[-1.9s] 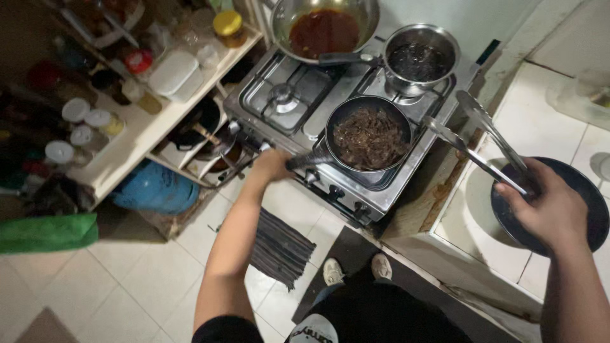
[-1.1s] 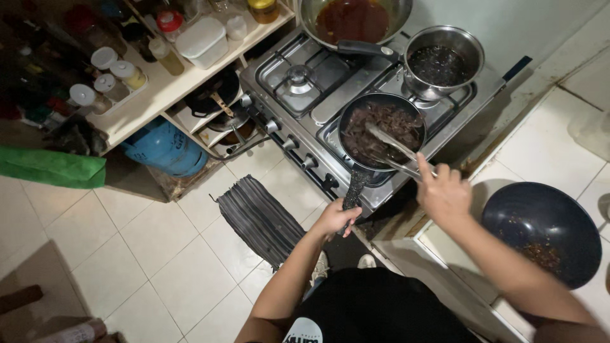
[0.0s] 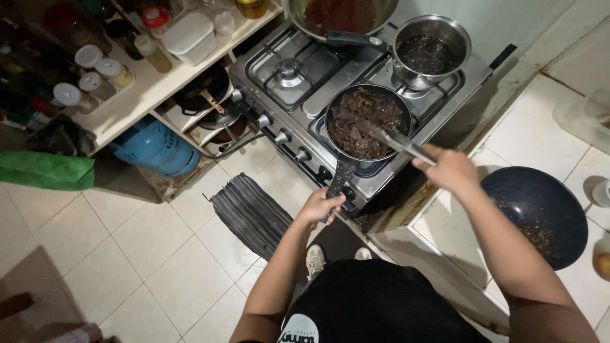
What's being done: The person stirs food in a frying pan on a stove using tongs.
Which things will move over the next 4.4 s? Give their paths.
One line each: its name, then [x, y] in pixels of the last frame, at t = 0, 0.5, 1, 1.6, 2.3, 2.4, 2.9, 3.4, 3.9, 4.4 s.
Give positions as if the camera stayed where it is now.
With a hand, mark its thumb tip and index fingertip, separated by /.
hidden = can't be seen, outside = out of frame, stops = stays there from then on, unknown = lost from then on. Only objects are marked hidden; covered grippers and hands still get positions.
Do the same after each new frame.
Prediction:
metal tongs: [398, 143] [403, 145] [383, 153] [402, 138] [412, 112] [415, 109] [388, 104] [422, 114] [434, 129] [415, 138]
left hand: [344, 197]/[340, 200] [335, 191]/[330, 197] [340, 193]/[335, 197] [343, 192]/[339, 198] [324, 186]/[318, 183] [319, 185]/[314, 179] [300, 164]/[301, 157] [315, 176]/[312, 174] [332, 187]/[326, 183] [345, 194]/[340, 194]
right hand: [415, 160]/[426, 143] [420, 166]/[429, 146] [401, 177]/[409, 149] [416, 155]/[427, 141] [435, 130]/[439, 119] [434, 122]/[441, 113] [404, 113]/[401, 95] [465, 115]/[449, 99] [462, 149]/[454, 119] [435, 163]/[443, 132]

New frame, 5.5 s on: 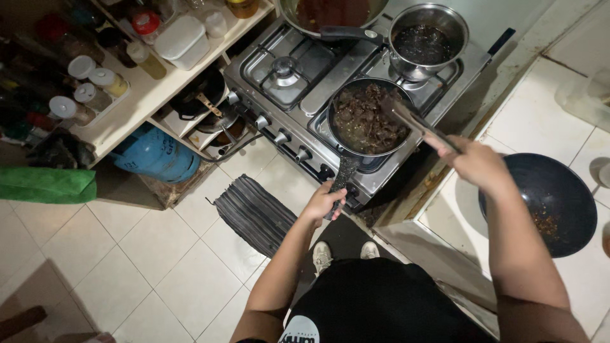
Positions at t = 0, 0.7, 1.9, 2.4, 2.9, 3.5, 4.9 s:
metal tongs: [425, 128] [414, 111] [399, 98] [421, 116] [418, 121] [411, 147] [429, 116]
left hand: [345, 191]/[338, 181] [327, 182]/[329, 181] [290, 157]/[298, 148] [314, 176]/[310, 181] [336, 188]/[329, 197] [344, 193]/[341, 195] [339, 190]/[338, 189]
right hand: [440, 153]/[445, 140] [431, 126]/[436, 110] [423, 103]/[419, 84] [459, 122]/[439, 108] [452, 117]/[439, 109] [445, 169]/[437, 150] [460, 135]/[463, 121]

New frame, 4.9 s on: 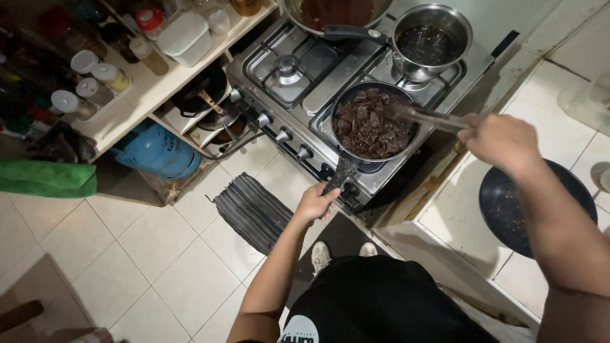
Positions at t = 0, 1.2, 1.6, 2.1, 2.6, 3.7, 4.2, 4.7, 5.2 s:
metal tongs: [431, 118] [444, 112] [431, 128] [400, 143] [421, 132] [414, 115] [425, 123] [390, 100] [396, 116]
left hand: [339, 190]/[338, 189] [333, 185]/[333, 183] [329, 184]/[329, 185] [333, 186]/[334, 185] [328, 186]/[329, 187] [315, 184]/[314, 185] [312, 180]/[309, 184] [312, 176]/[310, 179] [325, 184]/[324, 188]
right hand: [461, 138]/[465, 124] [480, 110]/[460, 87] [481, 110]/[449, 107] [425, 166]/[419, 142] [441, 150]/[439, 143] [440, 130]/[443, 114] [462, 134]/[453, 115] [427, 97]/[411, 90] [430, 109]/[406, 103]

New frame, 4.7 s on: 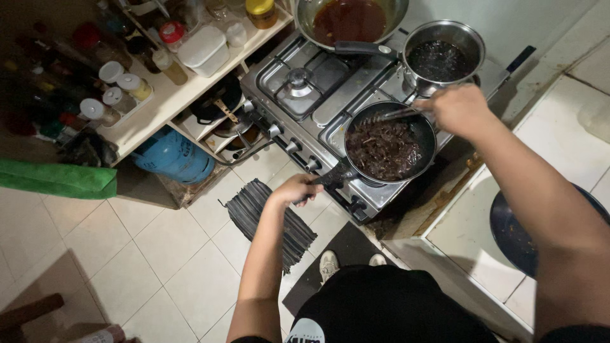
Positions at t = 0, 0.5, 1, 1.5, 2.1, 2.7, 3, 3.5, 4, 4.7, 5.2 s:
metal tongs: [400, 114] [405, 131] [436, 164] [415, 162] [405, 161] [406, 155] [423, 151] [449, 147] [440, 148] [433, 145] [439, 145]
left hand: [322, 187]/[320, 190] [334, 196]/[333, 199] [354, 206]/[351, 213] [373, 211]/[371, 205] [377, 211]/[375, 206] [378, 210]/[375, 208] [372, 210]/[371, 206] [364, 207]/[363, 206] [351, 198]/[352, 197] [338, 190]/[340, 190] [336, 190]/[338, 192]
right hand: [438, 112]/[421, 105] [440, 125]/[416, 118] [493, 178]/[456, 153] [433, 195]/[437, 167] [417, 196]/[422, 164] [414, 196]/[426, 160] [428, 183]/[445, 156] [452, 172]/[464, 159] [452, 167]/[456, 157] [462, 157]/[441, 133] [486, 144]/[455, 134]

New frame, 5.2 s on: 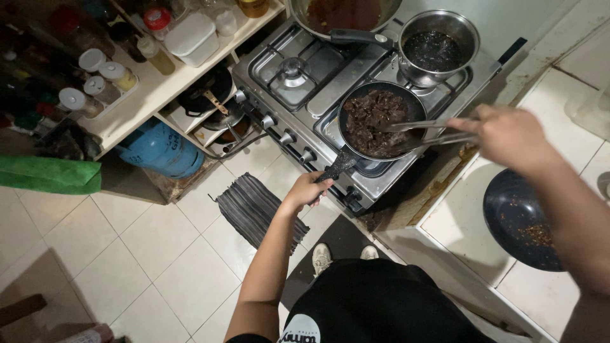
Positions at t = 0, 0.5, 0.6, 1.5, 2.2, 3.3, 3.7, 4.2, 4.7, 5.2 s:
metal tongs: [435, 132] [403, 138] [406, 138] [430, 129] [429, 127] [434, 134] [420, 154] [412, 154] [407, 152] [382, 142]
left hand: [331, 180]/[333, 182] [333, 181]/[335, 180] [333, 181]/[335, 179] [331, 181]/[333, 183] [330, 181]/[331, 179] [334, 185]/[335, 186] [345, 189]/[343, 191] [352, 193]/[351, 196] [359, 196]/[355, 195] [372, 199]/[372, 197]
right hand: [481, 132]/[451, 121] [426, 176]/[424, 143] [428, 173]/[434, 140] [449, 150]/[452, 131] [445, 145]/[449, 127] [465, 157]/[453, 131] [442, 175]/[434, 148] [445, 177]/[434, 151] [436, 178]/[426, 152] [384, 175]/[399, 148]

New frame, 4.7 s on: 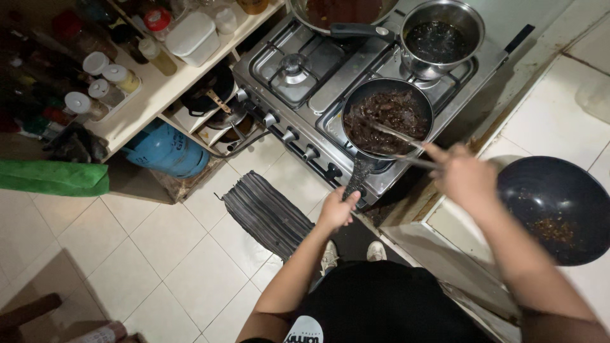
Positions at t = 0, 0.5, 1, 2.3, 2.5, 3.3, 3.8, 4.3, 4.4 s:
metal tongs: [405, 149] [379, 139] [425, 133] [459, 124] [444, 129] [402, 139] [421, 129] [420, 134] [427, 129]
left hand: [359, 194]/[355, 193] [372, 196]/[372, 195] [359, 191]/[358, 189] [330, 179]/[327, 175] stops
right hand: [435, 174]/[424, 148] [382, 172]/[397, 145] [442, 157]/[451, 145] [509, 133]/[485, 112] [490, 123]/[461, 113] [420, 172]/[424, 144] [444, 154]/[449, 139] [445, 154]/[446, 139] [451, 151]/[448, 139]

